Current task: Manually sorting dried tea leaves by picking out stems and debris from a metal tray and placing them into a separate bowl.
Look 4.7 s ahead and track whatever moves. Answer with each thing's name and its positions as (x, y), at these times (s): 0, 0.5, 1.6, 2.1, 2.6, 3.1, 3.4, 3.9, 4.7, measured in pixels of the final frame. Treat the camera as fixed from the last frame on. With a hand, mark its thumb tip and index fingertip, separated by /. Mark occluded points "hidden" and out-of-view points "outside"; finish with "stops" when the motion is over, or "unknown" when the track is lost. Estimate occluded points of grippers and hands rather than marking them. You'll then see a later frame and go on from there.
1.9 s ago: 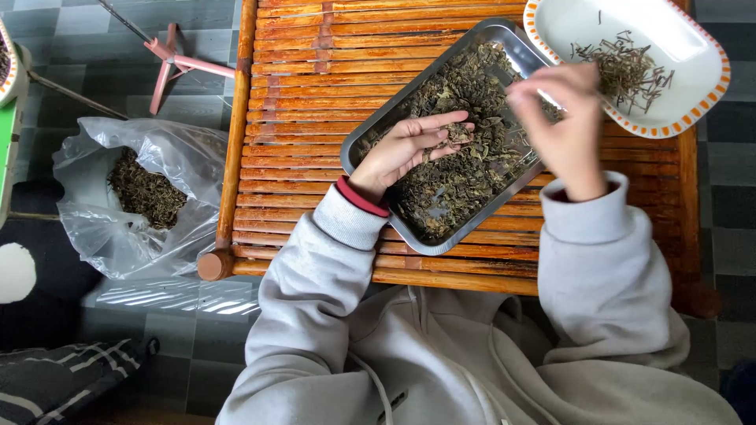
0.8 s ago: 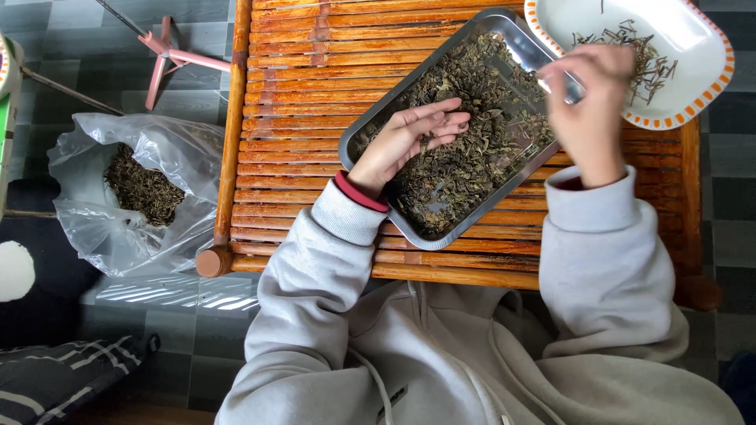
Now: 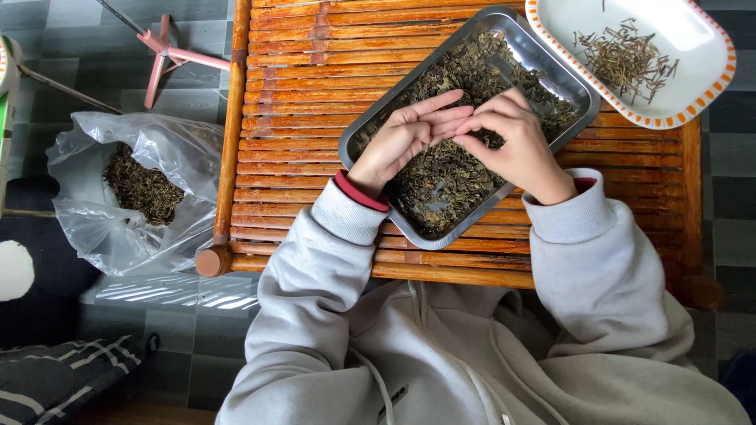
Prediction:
left hand: (428, 142)/(461, 94) (429, 147)/(461, 89) (445, 157)/(471, 96) (438, 141)/(466, 86) (454, 156)/(468, 112) (455, 156)/(471, 127) (454, 135)/(457, 133) (441, 118)/(442, 105) (436, 112)/(440, 100)
right hand: (462, 137)/(461, 133) (448, 142)/(451, 135) (446, 160)/(450, 148) (492, 107)/(494, 107) (518, 105)/(520, 105) (468, 148)/(468, 147) (484, 127)/(481, 126) (592, 63)/(601, 44) (492, 135)/(486, 129)

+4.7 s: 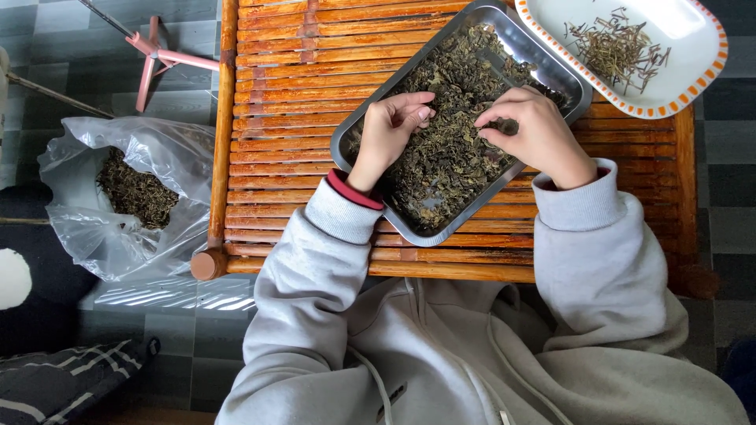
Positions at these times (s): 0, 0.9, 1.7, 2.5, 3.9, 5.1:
left hand: (428, 109)/(432, 97) (441, 157)/(447, 118) (431, 178)/(438, 157) (436, 149)/(441, 139) (438, 164)/(443, 159) (454, 147)/(457, 137)
right hand: (485, 130)/(479, 125) (611, 52)/(599, 55) (452, 168)/(447, 161) (434, 181)/(433, 181) (457, 160)/(456, 155) (465, 139)/(467, 133)

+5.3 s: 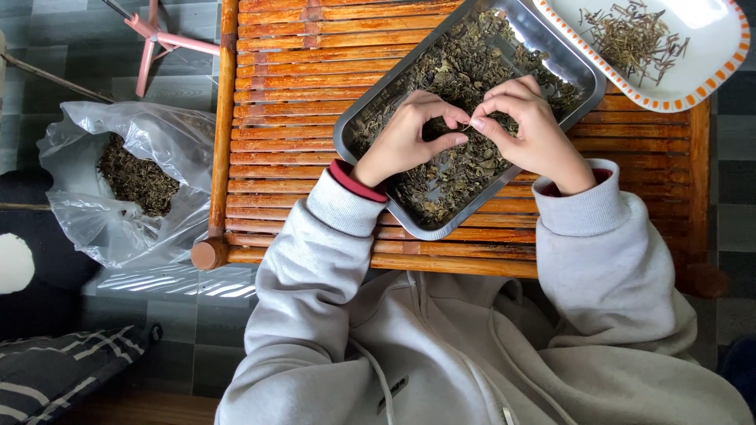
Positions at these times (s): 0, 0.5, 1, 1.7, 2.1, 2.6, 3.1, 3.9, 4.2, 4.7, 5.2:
left hand: (469, 142)/(471, 122) (469, 130)/(468, 113) (462, 122)/(466, 110) (452, 109)/(440, 115) (459, 115)/(462, 105) (449, 117)/(446, 116) (449, 114)/(439, 113) (460, 112)/(450, 113) (452, 111)/(445, 117) (464, 121)/(455, 122) (475, 132)/(473, 131)
right hand: (472, 126)/(476, 123) (476, 114)/(473, 116) (474, 112)/(473, 113) (460, 118)/(468, 122) (474, 111)/(476, 111) (462, 115)/(468, 123) (458, 120)/(466, 126) (472, 117)/(475, 118) (471, 120)/(473, 124) (473, 114)/(472, 115) (479, 115)/(467, 124)

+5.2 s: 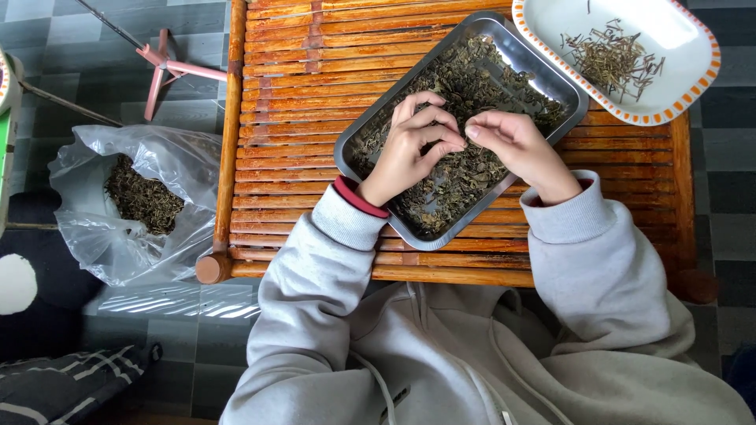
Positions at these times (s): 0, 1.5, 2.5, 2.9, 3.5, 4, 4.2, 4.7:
left hand: (465, 146)/(464, 145) (440, 154)/(443, 148) (440, 151)/(441, 144) (440, 151)/(441, 143) (442, 147)/(444, 139) (458, 132)/(463, 125) (458, 132)/(456, 127) (449, 122)/(448, 126)
right hand: (469, 131)/(458, 139) (452, 169)/(451, 167) (448, 165)/(451, 161) (446, 164)/(451, 161) (444, 171)/(447, 166) (455, 138)/(468, 144) (457, 135)/(461, 136) (453, 135)/(453, 133)

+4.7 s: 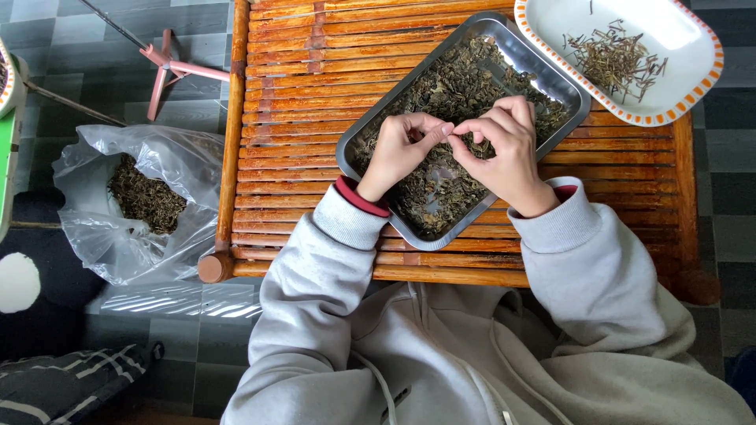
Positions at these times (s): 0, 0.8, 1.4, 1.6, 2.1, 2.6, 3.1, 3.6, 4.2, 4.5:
thin tea stem with leaf: (450, 130) (454, 125) (456, 121) (460, 118) hidden hidden hidden hidden hidden hidden
left hand: (452, 123)/(451, 128) (449, 116)/(451, 121) (444, 109)/(451, 113) (447, 114)/(451, 107) (436, 152)/(439, 143) (437, 152)/(438, 145) (439, 151)/(441, 144) (444, 143)/(440, 118) (451, 165)/(444, 103) (446, 143)/(445, 103)
right hand: (456, 136)/(456, 134) (457, 129)/(461, 119) (466, 122)/(462, 120) (472, 118)/(467, 118) (452, 171)/(453, 169) (453, 171)/(456, 171) (448, 172)/(454, 171) (654, 59)/(641, 51) (438, 152)/(452, 101) (454, 142)/(451, 112)

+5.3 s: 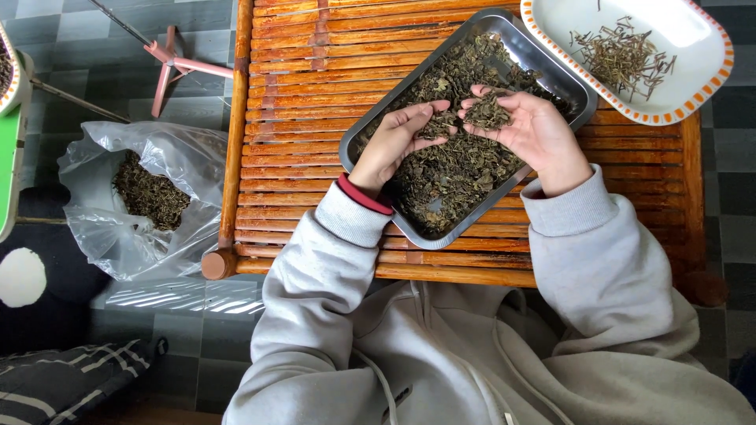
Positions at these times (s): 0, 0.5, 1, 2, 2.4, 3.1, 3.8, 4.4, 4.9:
handful of dried tea leaves: (438, 125) (437, 124) (436, 125) (443, 125) (445, 124) (446, 130) (451, 131) (451, 128) (447, 112)
left hand: (431, 109)/(448, 105) (441, 117)/(451, 103) (444, 121)/(451, 105) (435, 113)/(455, 103) (435, 111)/(459, 103) (419, 95)/(467, 112) (419, 97)/(466, 114) (419, 97)/(464, 111) (425, 97)/(455, 94)
right hand: (496, 104)/(485, 92) (482, 107)/(468, 99) (454, 129)/(452, 124) (659, 35)/(654, 43) (576, 61)/(565, 53) (443, 141)/(449, 137) (448, 140)/(455, 139) (473, 124)/(474, 126) (486, 112)/(489, 104)

